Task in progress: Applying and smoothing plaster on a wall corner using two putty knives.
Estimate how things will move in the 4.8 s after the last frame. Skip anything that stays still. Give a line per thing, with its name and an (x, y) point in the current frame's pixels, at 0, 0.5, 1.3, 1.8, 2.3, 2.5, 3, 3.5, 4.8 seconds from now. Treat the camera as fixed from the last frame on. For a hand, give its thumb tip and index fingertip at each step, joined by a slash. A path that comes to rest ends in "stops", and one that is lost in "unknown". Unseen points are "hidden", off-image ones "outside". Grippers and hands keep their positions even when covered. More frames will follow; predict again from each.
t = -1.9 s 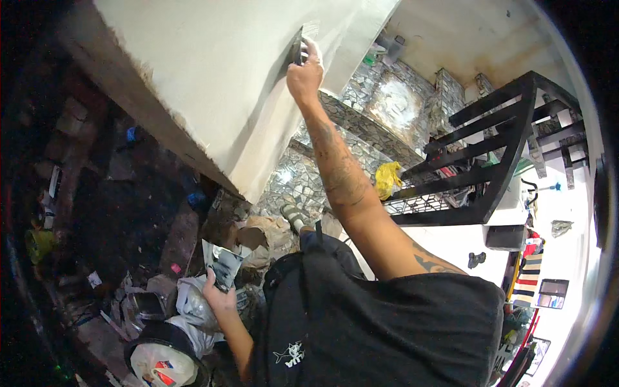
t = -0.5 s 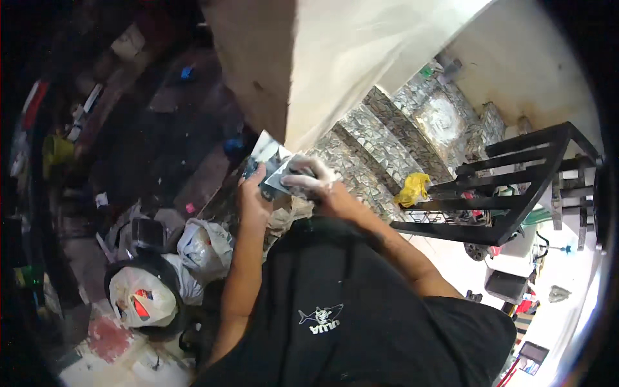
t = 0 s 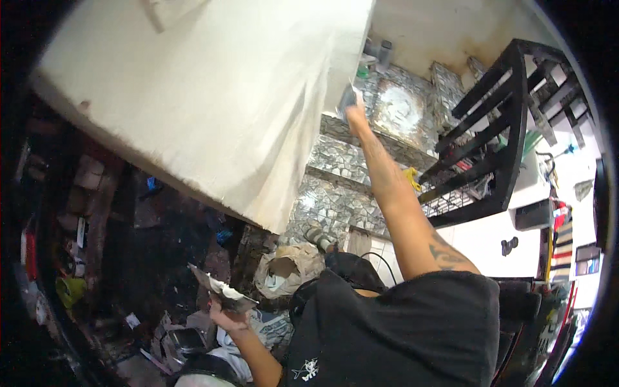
metal putty knife blade: (224, 292) (225, 308) (247, 295) (259, 281) (253, 290) (242, 298) (247, 303) (244, 297) (241, 285)
metal putty knife blade: (346, 102) (304, 69) (227, 197) (288, 292) (333, 146) (333, 80) (290, 92) (275, 181) (257, 249)
left hand: (211, 300)/(212, 284) (215, 313)/(213, 298) (236, 302)/(238, 289) (253, 284)/(254, 275) (239, 300)/(239, 284) (230, 305)/(230, 293) (236, 310)/(238, 298) (230, 305)/(231, 293) (239, 295)/(238, 284)
right hand: (341, 108)/(343, 90) (306, 80)/(306, 60) (242, 223)/(234, 190) (302, 302)/(280, 295) (327, 156)/(325, 138) (326, 90)/(329, 73) (294, 109)/(295, 83) (278, 191)/(271, 162) (271, 264)/(250, 237)

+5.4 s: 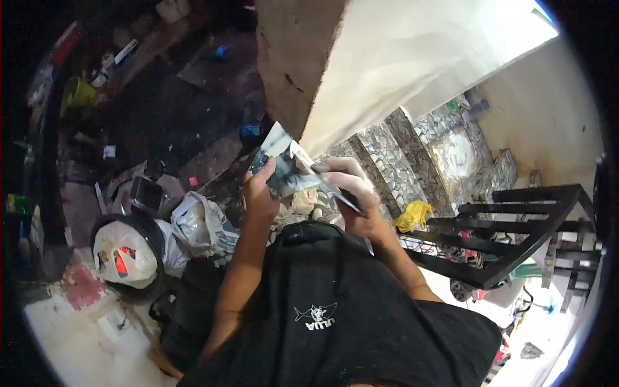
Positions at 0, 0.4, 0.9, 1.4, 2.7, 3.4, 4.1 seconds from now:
metal putty knife blade: (282, 162) (286, 161) (275, 177) (312, 179) (265, 164) (293, 179) (252, 160)
metal putty knife blade: (334, 189) (342, 172) (370, 142) (387, 164) (331, 175) (322, 169) (367, 168)
left hand: (272, 161)/(276, 154) (285, 181)/(278, 160) (258, 174)/(258, 166) (297, 170)/(308, 167) (249, 173)/(245, 167) (275, 208)/(287, 179) (250, 176)/(248, 165)
right hand: (329, 197)/(323, 176) (346, 184)/(345, 164) (366, 164)/(366, 142) (384, 174)/(382, 163) (343, 185)/(341, 173) (331, 176)/(326, 166) (380, 177)/(374, 165)

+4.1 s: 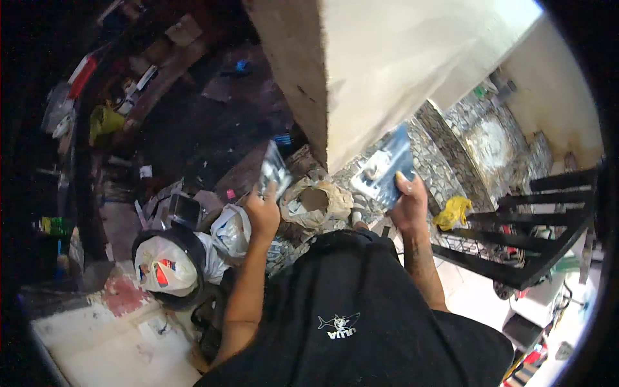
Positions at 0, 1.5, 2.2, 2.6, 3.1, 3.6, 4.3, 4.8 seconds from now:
metal putty knife blade: (274, 170) (301, 197) (302, 183) (295, 183) (250, 204) (251, 203) (245, 203) (280, 179)
metal putty knife blade: (386, 168) (371, 170) (361, 199) (400, 167) (458, 60) (442, 43) (352, 64) (332, 178)
left hand: (273, 186)/(271, 176) (282, 196)/(285, 184) (299, 186)/(297, 179) (282, 184)/(286, 175) (242, 201)/(248, 196) (241, 199)/(245, 195) (236, 200)/(243, 194) (269, 182)/(275, 174)
right hand: (399, 177)/(394, 164) (374, 178)/(367, 157) (364, 214)/(363, 186) (401, 176)/(406, 158) (453, 69)/(462, 58) (438, 56)/(450, 41) (349, 89)/(363, 58) (335, 202)/(333, 167)

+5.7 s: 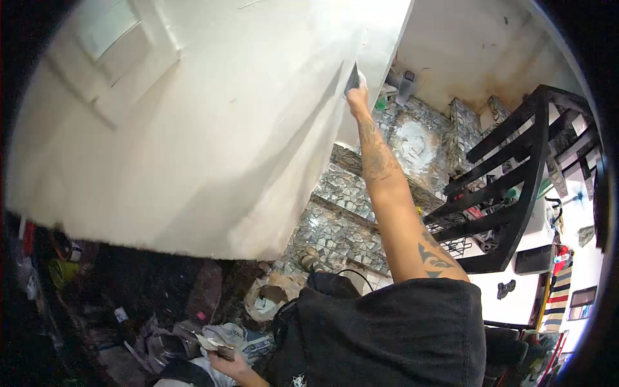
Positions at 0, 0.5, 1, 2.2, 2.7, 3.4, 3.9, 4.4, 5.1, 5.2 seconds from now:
metal putty knife blade: (217, 346) (219, 326) (230, 327) (314, 267) (283, 285) (251, 323) (241, 317) (245, 326) (253, 312) (248, 319)
metal putty knife blade: (353, 77) (312, 93) (218, 232) (336, 289) (346, 269) (291, 231) (284, 190) (217, 250) (294, 295) (319, 225)
left hand: (209, 349)/(204, 337) (209, 333)/(208, 320) (215, 328)/(217, 315) (306, 264)/(313, 261) (271, 284)/(273, 280) (236, 326)/(238, 321) (225, 320)/(227, 313) (227, 329)/(230, 322) (238, 313)/(242, 302) (229, 324)/(232, 312)
right hand: (347, 84)/(353, 72) (316, 115)/(320, 84) (237, 257)/(220, 218) (356, 297)/(333, 290) (359, 279)/(346, 252) (303, 238)/(299, 202) (288, 207)/(285, 169) (227, 272)/(224, 234) (311, 295)/(287, 292) (328, 234)/(316, 217)

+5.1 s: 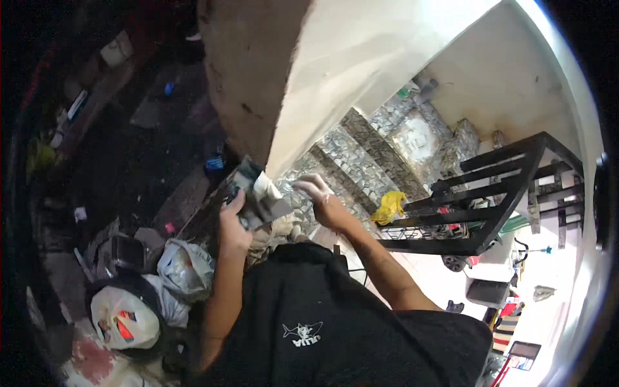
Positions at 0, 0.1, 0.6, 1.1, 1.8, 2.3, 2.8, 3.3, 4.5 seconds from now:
metal putty knife blade: (256, 194) (253, 196) (225, 225) (226, 228) (254, 200) (217, 215) (221, 212) (232, 192) hidden
metal putty knife blade: (303, 191) (341, 143) (337, 68) (289, 97) (305, 188) (399, 53) (351, 56) (293, 144) (427, 41)
left hand: (242, 190)/(249, 182) (231, 195)/(239, 183) (206, 223)/(219, 211) (203, 223)/(210, 213) (237, 199)/(241, 188) (196, 206)/(206, 198) (207, 207)/(216, 202) (224, 196)/(227, 188) (166, 196)/(166, 197)
right hand: (317, 198)/(300, 183) (344, 155)/(341, 135) (330, 89)/(347, 59) (289, 118)/(302, 80) (320, 196)/(302, 178) (390, 57)/(402, 49) (348, 73)/(365, 51) (294, 166)/(297, 125) (423, 44)/(428, 38)

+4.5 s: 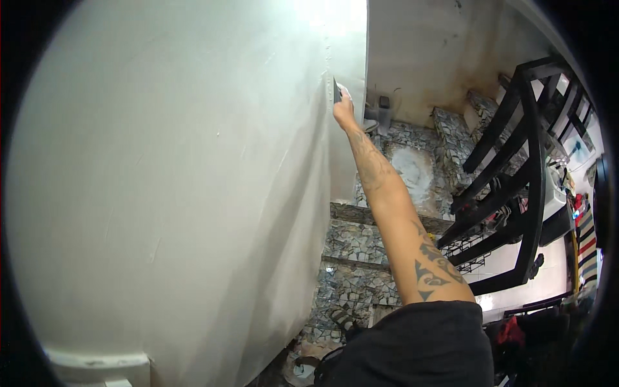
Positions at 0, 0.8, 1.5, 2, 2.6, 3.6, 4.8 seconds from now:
metal putty knife blade: (337, 92) (317, 97) (231, 286) outside (327, 377) (288, 145) outside
left hand: outside outside outside outside outside/(283, 385) outside outside
right hand: (336, 101)/(334, 88) (321, 113)/(319, 90) (253, 308)/(237, 273) outside (344, 377)/(325, 377) (297, 163)/(297, 135) outside

